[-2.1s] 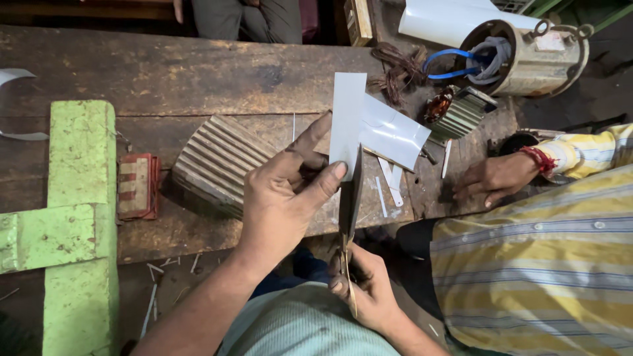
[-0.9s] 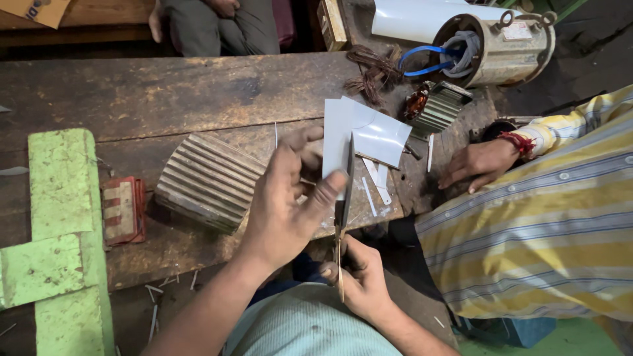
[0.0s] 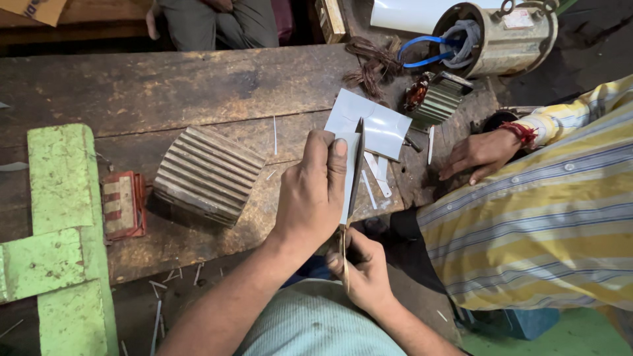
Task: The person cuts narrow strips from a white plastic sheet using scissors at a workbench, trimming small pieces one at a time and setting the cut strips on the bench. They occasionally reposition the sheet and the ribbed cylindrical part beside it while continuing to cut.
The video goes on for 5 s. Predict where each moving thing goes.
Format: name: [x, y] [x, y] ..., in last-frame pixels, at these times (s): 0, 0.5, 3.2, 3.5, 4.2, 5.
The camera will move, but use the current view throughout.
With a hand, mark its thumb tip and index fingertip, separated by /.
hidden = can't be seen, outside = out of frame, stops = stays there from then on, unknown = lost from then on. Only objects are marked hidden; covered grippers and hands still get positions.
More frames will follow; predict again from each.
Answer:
brass-handled scissors: [347, 210] [344, 197] hidden hidden [358, 187] [358, 187]
white plastic strip: [349, 176] [312, 194] hidden hidden [326, 248] [344, 256]
left hand: [341, 148]/[334, 147] [309, 182]/[310, 177] [292, 216]/[291, 206] [301, 223]/[300, 215] [324, 244]/[319, 232] [339, 233]/[336, 229]
right hand: [326, 256]/[331, 253] [343, 218]/[352, 216] unknown

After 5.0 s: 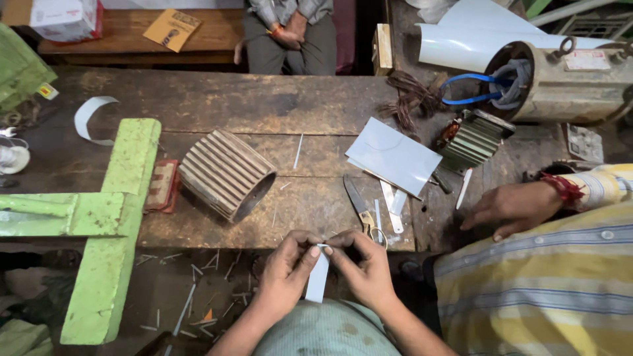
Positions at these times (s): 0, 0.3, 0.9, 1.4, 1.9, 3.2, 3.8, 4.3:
brass-handled scissors: [364, 213] [364, 213] [366, 216] [327, 211] [321, 210] [350, 203] [334, 213] [331, 222]
white plastic strip: [318, 274] [320, 272] [285, 215] [292, 217] [292, 214] [289, 191] [303, 212] [303, 211]
left hand: [317, 249]/[317, 245] [322, 250]/[319, 248] [308, 225]/[310, 212] [310, 237]/[313, 216] [310, 235]/[313, 214] [320, 207]/[320, 202] [315, 241]/[321, 218] [317, 238]/[321, 221]
right hand: [329, 252]/[331, 248] [333, 258]/[335, 252] [375, 245]/[365, 228] [327, 217]/[331, 206] [320, 209]/[317, 199] [336, 207]/[342, 196] [335, 209]/[334, 199] [334, 214]/[331, 204]

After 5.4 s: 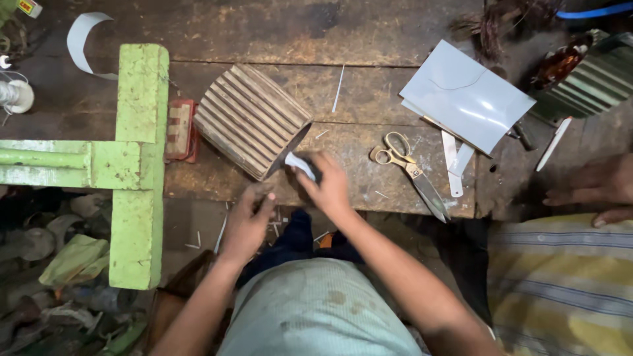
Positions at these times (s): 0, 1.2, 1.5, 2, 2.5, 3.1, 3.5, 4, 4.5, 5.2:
white plastic strip: [411, 108] [411, 108] [411, 108] [411, 108] [411, 108] [411, 108] [411, 108] [411, 108] [409, 100] [327, 196]
ribbed cylindrical motor housing: [252, 122] [252, 122] [252, 122] [258, 123] [293, 126] [328, 134] [276, 130] [265, 135] [255, 134] [255, 134]
left hand: [272, 197]/[272, 189] [235, 197]/[233, 188] [198, 147]/[185, 139] [213, 140]/[208, 125] [246, 159]/[247, 153] [266, 149]/[264, 155] [258, 150]/[257, 151] [234, 147]/[235, 131] [210, 143]/[212, 137] [303, 223]/[299, 208]
right hand: [297, 174]/[301, 158] [284, 164]/[291, 151] [282, 161]/[288, 149] [312, 152]/[306, 150] [373, 142]/[367, 138] [371, 164]/[365, 154] [361, 166]/[355, 156] [311, 163]/[312, 151] [394, 113]/[410, 104] [337, 223]/[334, 208]

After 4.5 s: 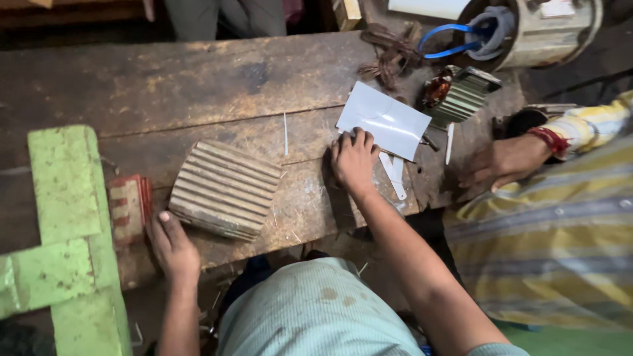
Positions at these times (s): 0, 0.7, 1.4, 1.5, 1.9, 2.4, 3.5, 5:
white plastic strip: [346, 133] [307, 231] [352, 264] [352, 269] [358, 277] [352, 266] [366, 272] [294, 179]
left hand: [167, 214]/[162, 208] [294, 263]/[285, 250] [332, 256]/[331, 250] [333, 254]/[331, 247] [333, 255]/[325, 248] [337, 260]/[327, 254] [345, 259]/[341, 252] [329, 193]/[330, 188]
right hand: [334, 144]/[344, 135] [317, 254]/[311, 241] [355, 269]/[354, 256] [351, 261]/[353, 249] [349, 250]/[347, 243] [346, 258]/[345, 250] [367, 267]/[369, 256] [357, 192]/[360, 173]

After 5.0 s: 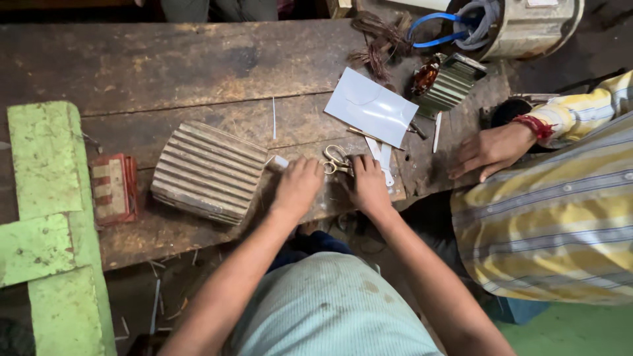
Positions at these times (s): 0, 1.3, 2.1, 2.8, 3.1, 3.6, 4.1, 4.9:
brass-handled scissors: [343, 165] [328, 191] [351, 185] [342, 174] [335, 180] [339, 163] [360, 171] [360, 171]
white plastic strip: [282, 162] [297, 183] [327, 201] [297, 174] [302, 178] [297, 177] [314, 186] [254, 191]
left hand: [317, 179]/[318, 173] [314, 212]/[316, 190] [319, 192]/[312, 182] [323, 187]/[323, 179] [317, 209]/[321, 185] [318, 201]/[324, 188] [300, 184]/[297, 173] [207, 158]/[191, 131]
right hand: [345, 178]/[349, 159] [334, 188]/[330, 174] [329, 191]/[332, 190] [336, 174]/[343, 164] [328, 182]/[332, 174] [335, 166]/[341, 155] [311, 198]/[313, 175] [243, 191]/[243, 179]

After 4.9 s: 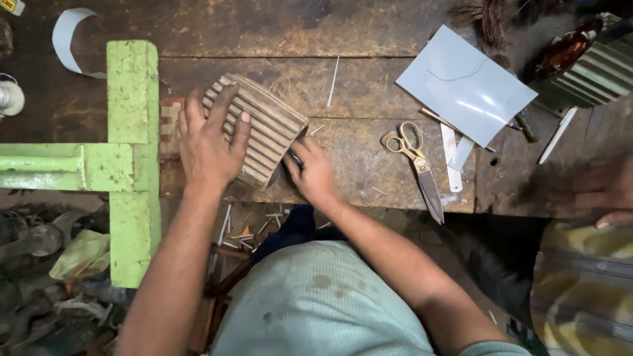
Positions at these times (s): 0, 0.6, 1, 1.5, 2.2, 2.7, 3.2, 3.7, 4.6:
ribbed cylindrical motor housing: [253, 129] [252, 128] [251, 127] [252, 126] [249, 127] [277, 135] [326, 138] [334, 143] [328, 143]
left hand: [245, 118]/[233, 88] [244, 111]/[227, 85] [243, 110]/[227, 84] [243, 109]/[226, 84] [231, 126]/[201, 89] [239, 141]/[213, 115] [250, 148]/[246, 137] [262, 149]/[260, 143] [259, 146]/[258, 142]
right hand: [284, 156]/[287, 144] [290, 152]/[292, 142] [285, 148]/[289, 134] [289, 158]/[293, 148] [286, 154]/[287, 144] [326, 147]/[316, 143] [368, 154]/[364, 154] [377, 163]/[376, 162] [361, 169]/[363, 162]

